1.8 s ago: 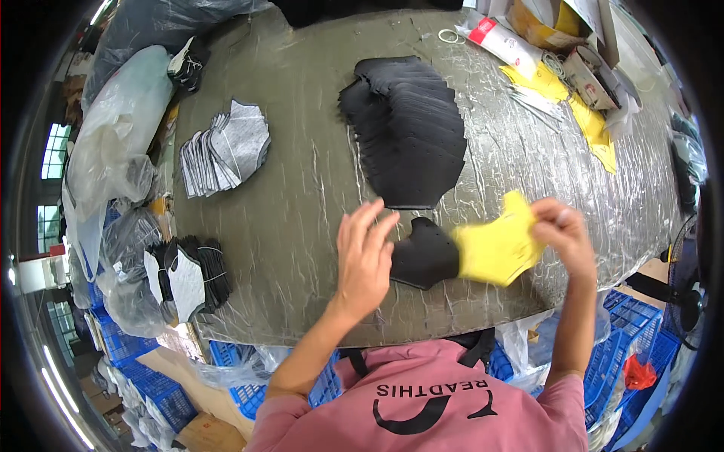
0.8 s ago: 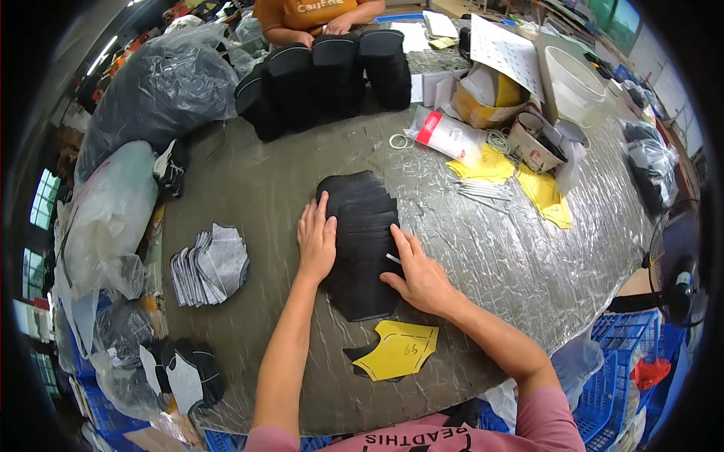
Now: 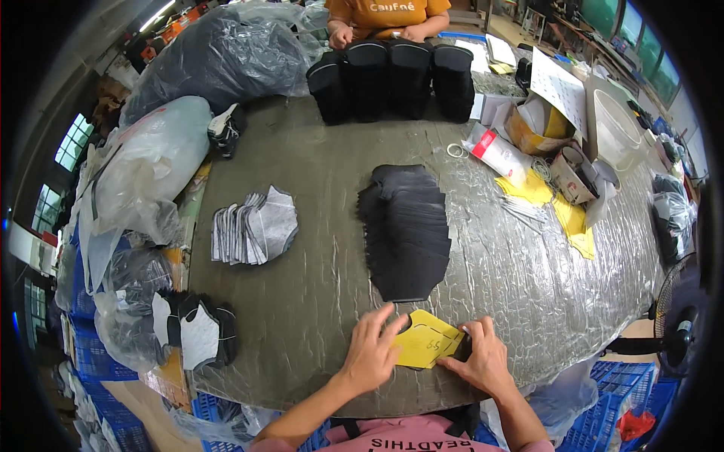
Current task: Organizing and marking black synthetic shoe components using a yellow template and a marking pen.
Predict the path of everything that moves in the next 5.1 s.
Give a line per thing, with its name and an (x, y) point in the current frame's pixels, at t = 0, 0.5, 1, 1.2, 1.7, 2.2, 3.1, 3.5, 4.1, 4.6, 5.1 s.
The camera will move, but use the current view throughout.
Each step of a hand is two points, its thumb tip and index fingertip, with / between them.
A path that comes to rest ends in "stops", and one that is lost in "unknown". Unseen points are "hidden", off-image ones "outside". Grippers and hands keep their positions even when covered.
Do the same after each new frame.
white marking pen: hidden hidden (463, 355) (461, 352) (452, 350) (452, 350) (479, 328) (464, 351) (461, 351) (460, 355) (456, 357)
left hand: (398, 351)/(402, 317) (408, 382)/(417, 351) (403, 384)/(412, 358) (403, 383)/(412, 358) (394, 371)/(408, 353) (401, 376)/(411, 357) (400, 376)/(411, 359) (399, 377)/(409, 357) (400, 376)/(411, 356) (401, 376)/(409, 360) (394, 371)/(415, 361)
right hand: (440, 363)/(465, 329) (456, 374)/(461, 343) (457, 368)/(458, 348) (456, 363)/(456, 347) (451, 363)/(450, 344) (451, 367)/(447, 344) (466, 347)/(471, 330) (457, 364)/(457, 345) (455, 360)/(454, 342) (454, 360)/(450, 344) (453, 361)/(446, 346)

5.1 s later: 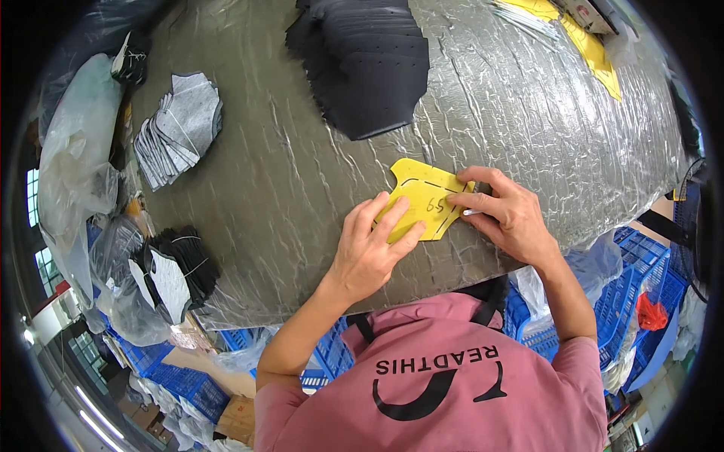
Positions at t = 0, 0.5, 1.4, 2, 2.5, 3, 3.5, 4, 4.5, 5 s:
yellow template: (423, 201) (420, 201) (416, 199) (417, 200) (415, 198) (414, 196) (416, 196) (408, 205) (406, 207) (401, 206)
white marking pen: (472, 212) (468, 218) (472, 203) (476, 207) (473, 210) (473, 209) (436, 186) (391, 213) (385, 194) (388, 193)
left hand: (395, 242)/(418, 225) (397, 243)/(418, 228) (420, 239)/(414, 235) (383, 234)/(398, 217) (418, 245)/(426, 222) (421, 243)/(422, 227) (423, 242)/(422, 230) (436, 250)/(432, 231) (434, 245)/(428, 236) (430, 243)/(425, 234)
right hand: (469, 219)/(455, 199) (469, 222)/(452, 204) (467, 216)/(451, 195) (468, 216)/(453, 192) (468, 218)/(452, 192) (470, 217)/(453, 191) (430, 181)/(427, 184) (383, 222)/(386, 217) (373, 202)/(376, 194) (376, 204)/(379, 200)

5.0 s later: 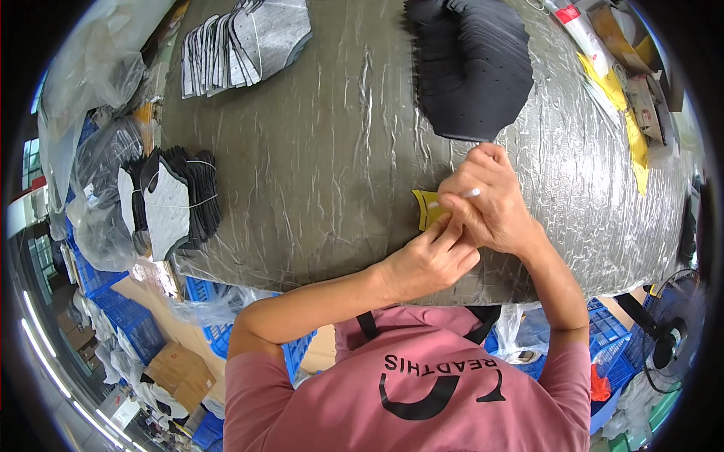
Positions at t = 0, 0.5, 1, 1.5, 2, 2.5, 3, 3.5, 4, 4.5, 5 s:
yellow template: (446, 212) (462, 209) stops
white marking pen: (457, 198) (512, 203) (522, 213) (531, 255) (508, 259) (513, 252) (544, 229) (523, 252) (517, 246) (558, 218) (530, 208)
left hand: (460, 256)/(459, 246) (452, 250)/(454, 244) (450, 250)/(455, 242) (445, 247)/(457, 235) (446, 248)/(455, 237) (447, 248)/(456, 237) (445, 250)/(456, 238) (443, 249)/(455, 237) (445, 248)/(456, 237) (442, 247)/(455, 236) (437, 244)/(452, 234)
right hand: (441, 203)/(446, 201) (506, 202)/(507, 200) (518, 212)/(517, 209) (522, 252)/(526, 248) (495, 261)/(501, 256) (504, 250)/(508, 246) (540, 230)/(542, 228) (514, 252)/(520, 249) (507, 245)/(513, 245) (558, 217)/(552, 213) (530, 216)/(527, 211)

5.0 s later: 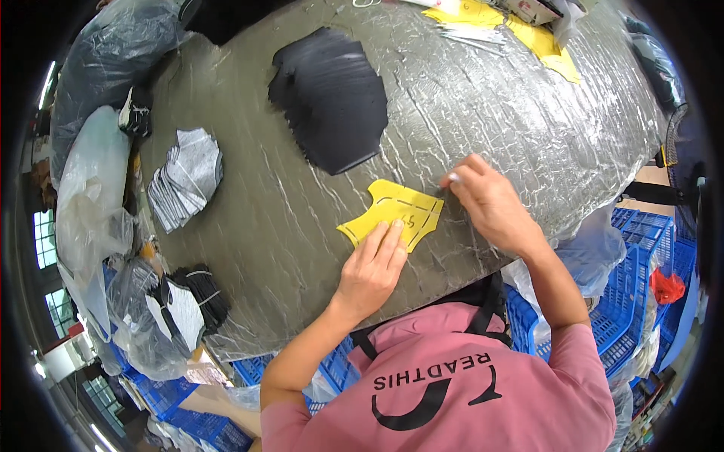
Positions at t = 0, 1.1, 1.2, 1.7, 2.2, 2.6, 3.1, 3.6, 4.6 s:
white marking pen: (451, 180) (546, 198) (544, 198) (547, 182) (553, 184) (554, 178) (561, 181) (550, 174) (457, 215)
right hand: (453, 187)/(453, 183) (543, 189)/(539, 197) (544, 190)/(538, 199) (537, 175)/(534, 187) (549, 174)/(543, 183) (547, 171)/(538, 181) (550, 170)/(538, 177) (540, 168)/(532, 175) (449, 217)/(452, 215)

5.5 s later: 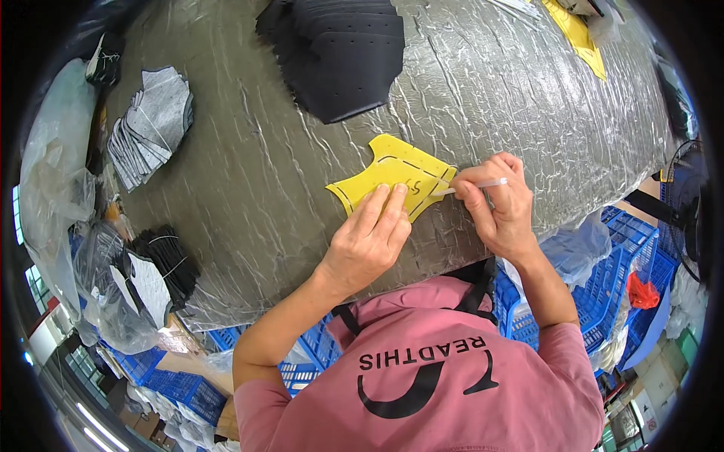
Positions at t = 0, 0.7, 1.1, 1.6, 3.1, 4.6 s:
yellow template: (395, 179) (394, 180) (395, 179) (387, 178) (398, 178) (453, 133)
white marking pen: (469, 186) (489, 168) (498, 163) (375, 190) (447, 143) hidden
left hand: (396, 221)/(396, 211) (396, 224)/(399, 210) (395, 223)/(398, 210) (408, 227)/(411, 203) (404, 223)/(402, 215) (342, 114)/(318, 69)
right hand: (459, 186)/(462, 185) (473, 167)/(476, 171) (482, 158)/(482, 159) (373, 196)/(372, 193) (460, 152)/(452, 143) (494, 109)/(484, 105)

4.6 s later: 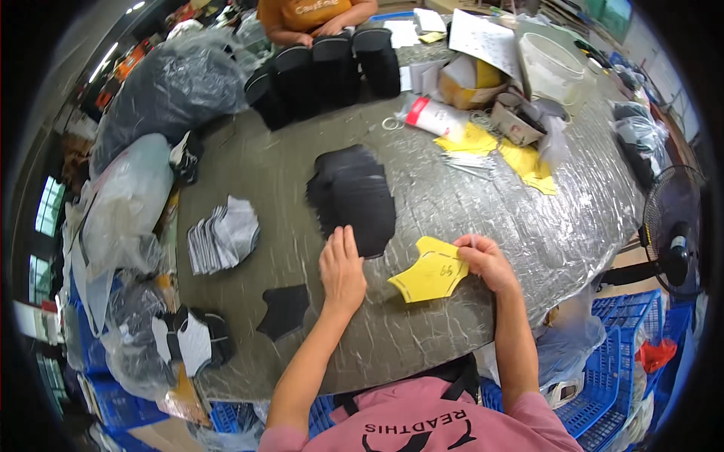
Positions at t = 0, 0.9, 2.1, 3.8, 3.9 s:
yellow template: (432, 271) (468, 239) (395, 319) (391, 313) (391, 313)
black shoe piece: (365, 228) (395, 286) hidden hidden hidden
left hand: (360, 259)/(347, 227) (369, 295)/(378, 280) (378, 351)/(383, 326) (382, 346)/(386, 325) (386, 347)/(389, 326)
right hand: (460, 251)/(454, 249) (482, 233)/(476, 230) (428, 330)/(420, 309) (424, 325)/(413, 306) (424, 324)/(414, 305)

